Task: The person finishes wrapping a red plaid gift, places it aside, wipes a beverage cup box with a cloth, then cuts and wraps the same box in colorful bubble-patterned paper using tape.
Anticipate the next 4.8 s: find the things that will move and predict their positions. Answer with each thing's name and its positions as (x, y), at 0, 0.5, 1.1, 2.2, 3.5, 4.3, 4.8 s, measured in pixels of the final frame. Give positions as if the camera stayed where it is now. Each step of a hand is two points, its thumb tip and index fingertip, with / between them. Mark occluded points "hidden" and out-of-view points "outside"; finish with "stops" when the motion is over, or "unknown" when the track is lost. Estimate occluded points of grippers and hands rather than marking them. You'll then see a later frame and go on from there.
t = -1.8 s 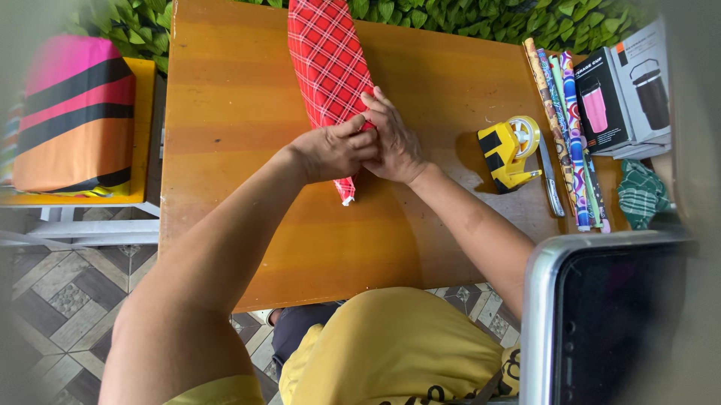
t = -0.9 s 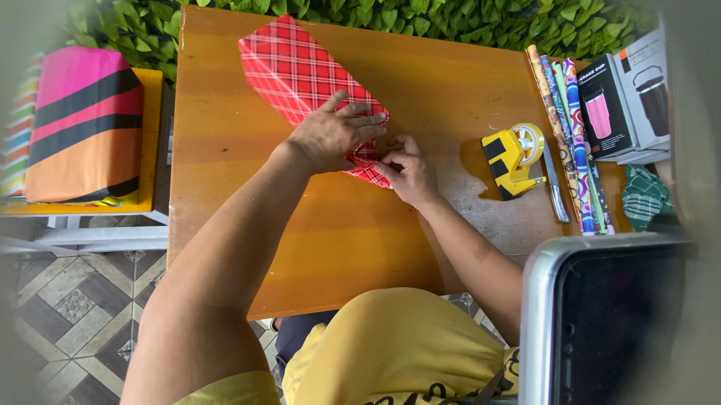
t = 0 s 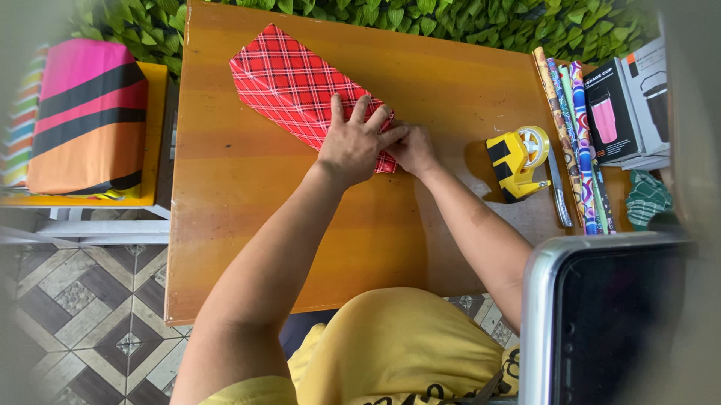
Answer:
red plaid wrapped gift box: (312, 97) (310, 95) (300, 97) (426, 125) (398, 142) (400, 155) (400, 157)
left hand: (374, 152)/(396, 128) (363, 172)/(366, 143) (362, 154)/(372, 143) (449, 112)/(423, 63) (397, 80)/(400, 60) (399, 100)/(412, 92) (409, 186)/(414, 96)
right hand: (379, 141)/(381, 133) (381, 171)/(391, 158) (374, 139)/(380, 138) (456, 69)/(452, 62) (411, 73)/(409, 66) (427, 99)/(422, 97) (427, 128)/(423, 115)

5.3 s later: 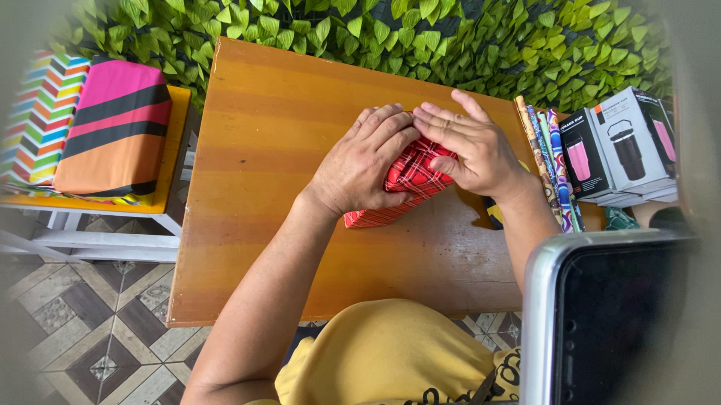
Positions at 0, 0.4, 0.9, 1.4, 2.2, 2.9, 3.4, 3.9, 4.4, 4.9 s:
red plaid wrapped gift box: (406, 175) (399, 169) (409, 164) (415, 164) (425, 176) (426, 170) (424, 169) (405, 136) (432, 154) (435, 152)
left hand: (404, 196)/(416, 126) (414, 189)/(413, 112) (415, 186)/(409, 102) (443, 192)/(434, 115) (436, 131)/(430, 131) (427, 130)/(430, 129) (419, 216)/(428, 128) (425, 188)/(453, 144) (429, 208)/(469, 183) (435, 206)/(470, 188)
right hand: (425, 168)/(417, 125) (415, 187)/(418, 129) (418, 181)/(422, 125) (437, 190)/(440, 131) (450, 138)/(450, 115) (466, 134)/(444, 131) (451, 133)/(433, 129) (504, 137)/(488, 126) (507, 193)/(495, 200) (498, 190)/(494, 194)

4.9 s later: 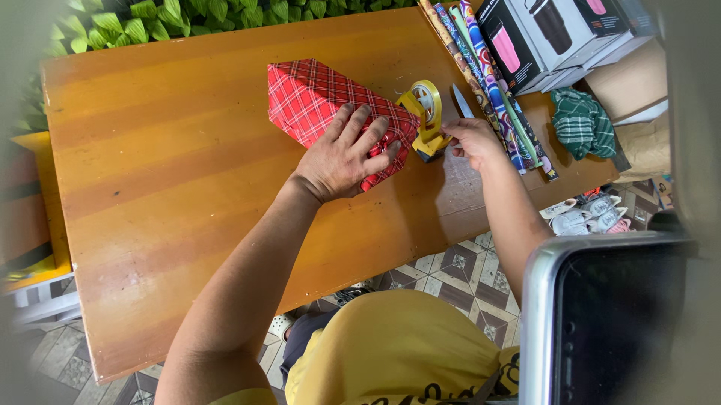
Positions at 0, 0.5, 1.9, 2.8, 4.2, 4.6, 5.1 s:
red plaid wrapped gift box: (342, 117) (337, 115) (351, 125) (345, 128) (336, 154) (329, 149) (332, 140)
piece of clear tape: (446, 135) (456, 156) (419, 158) (400, 155) hidden hidden hidden
left hand: (368, 176)/(393, 145) (361, 172)/(392, 131) (365, 181)/(398, 143) (366, 192)/(392, 158) (363, 194)/(367, 128) (347, 197)/(342, 119) (317, 94)/(320, 91)
right hand: (446, 124)/(445, 129) (462, 139)/(457, 141) (420, 162)/(421, 163) (406, 159)/(412, 170) (396, 124)/(382, 105) (378, 104)/(366, 92) (360, 93)/(351, 84)

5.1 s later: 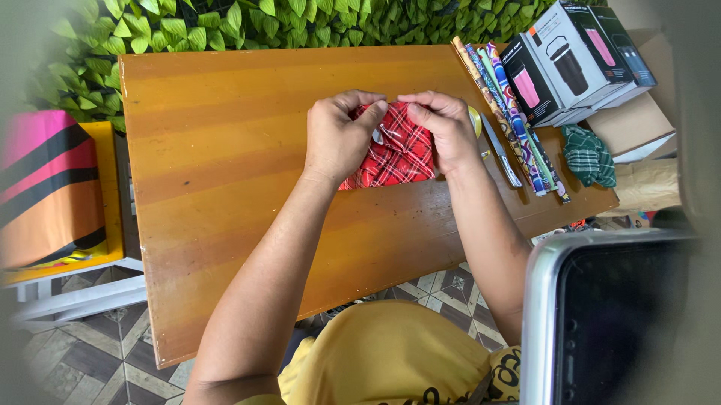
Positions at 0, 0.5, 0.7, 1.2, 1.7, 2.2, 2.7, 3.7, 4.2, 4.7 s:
red plaid wrapped gift box: (383, 146) (382, 151) (382, 150) (372, 146) (385, 135) (381, 126) (363, 136) (359, 154) stops
left hand: (382, 103)/(381, 101) (385, 105)/(382, 106) (378, 103)/(379, 107) (364, 90)/(377, 98) (368, 101)/(366, 67) (326, 111)/(320, 83) (312, 125)/(312, 90) (384, 144)/(365, 110) (374, 141)/(362, 110) (349, 134)/(334, 99)
right hand: (412, 107)/(405, 98) (401, 101)/(392, 101) (393, 102)/(387, 104) (399, 92)/(394, 99) (445, 77)/(407, 55) (401, 130)/(380, 119) (384, 142)/(359, 128) (380, 147)/(376, 112) (379, 141)/(377, 108) (370, 144)/(370, 112)

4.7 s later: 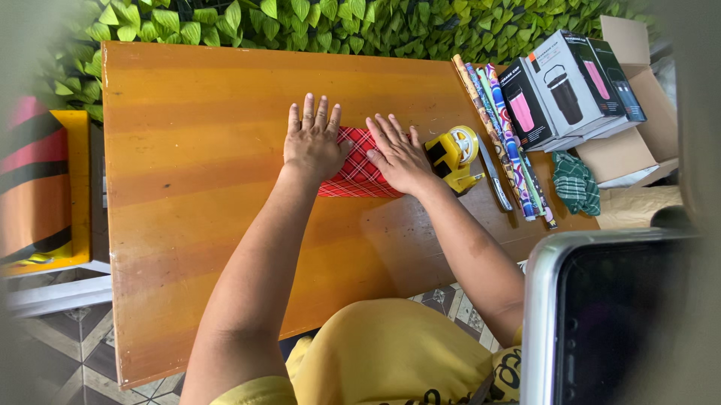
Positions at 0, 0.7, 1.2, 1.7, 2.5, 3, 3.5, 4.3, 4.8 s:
red plaid wrapped gift box: (356, 162) (361, 163) (356, 165) (349, 170) (355, 177) (373, 170) (375, 176) (332, 191) (343, 193)
left hand: (350, 140)/(336, 104) (300, 128)/(271, 119) (305, 137)/(302, 127) (362, 153)/(353, 119) (291, 139)/(273, 129) (295, 132)/(282, 122) (271, 146)/(299, 135) (268, 182)/(238, 167) (292, 193)/(251, 171)
right hand: (369, 152)/(370, 120) (433, 123)/(429, 116) (446, 146)/(429, 143) (368, 162)/(364, 131) (432, 146)/(412, 133) (464, 148)/(431, 135) (439, 168)/(438, 138) (410, 166)/(394, 146) (412, 166)/(382, 158)

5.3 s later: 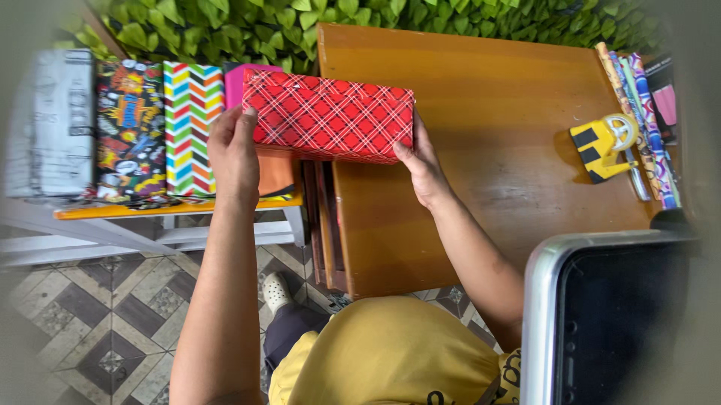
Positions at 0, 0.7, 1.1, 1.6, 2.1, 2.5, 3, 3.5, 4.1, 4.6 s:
red plaid wrapped gift box: (329, 116) (291, 121) (273, 106) (243, 80) (243, 80) (243, 80) (283, 95) (276, 103) (194, 89) hidden
left hand: (244, 112)/(248, 113) (301, 164)/(277, 126) (293, 155)/(261, 114) (233, 107)/(209, 86) (252, 104)/(236, 66) (235, 94)/(231, 63) (306, 120)/(253, 80) (281, 125)/(239, 79) (404, 128)/(406, 93) (491, 168)/(498, 145)
right hand: (394, 144)/(407, 104) (337, 120)/(347, 90) (319, 109)/(321, 88) (356, 130)/(358, 101) (420, 144)/(422, 119) (363, 143)/(359, 115) (333, 131)/(335, 105) (320, 149)/(330, 117) (410, 137)/(419, 109) (556, 173)/(565, 160)

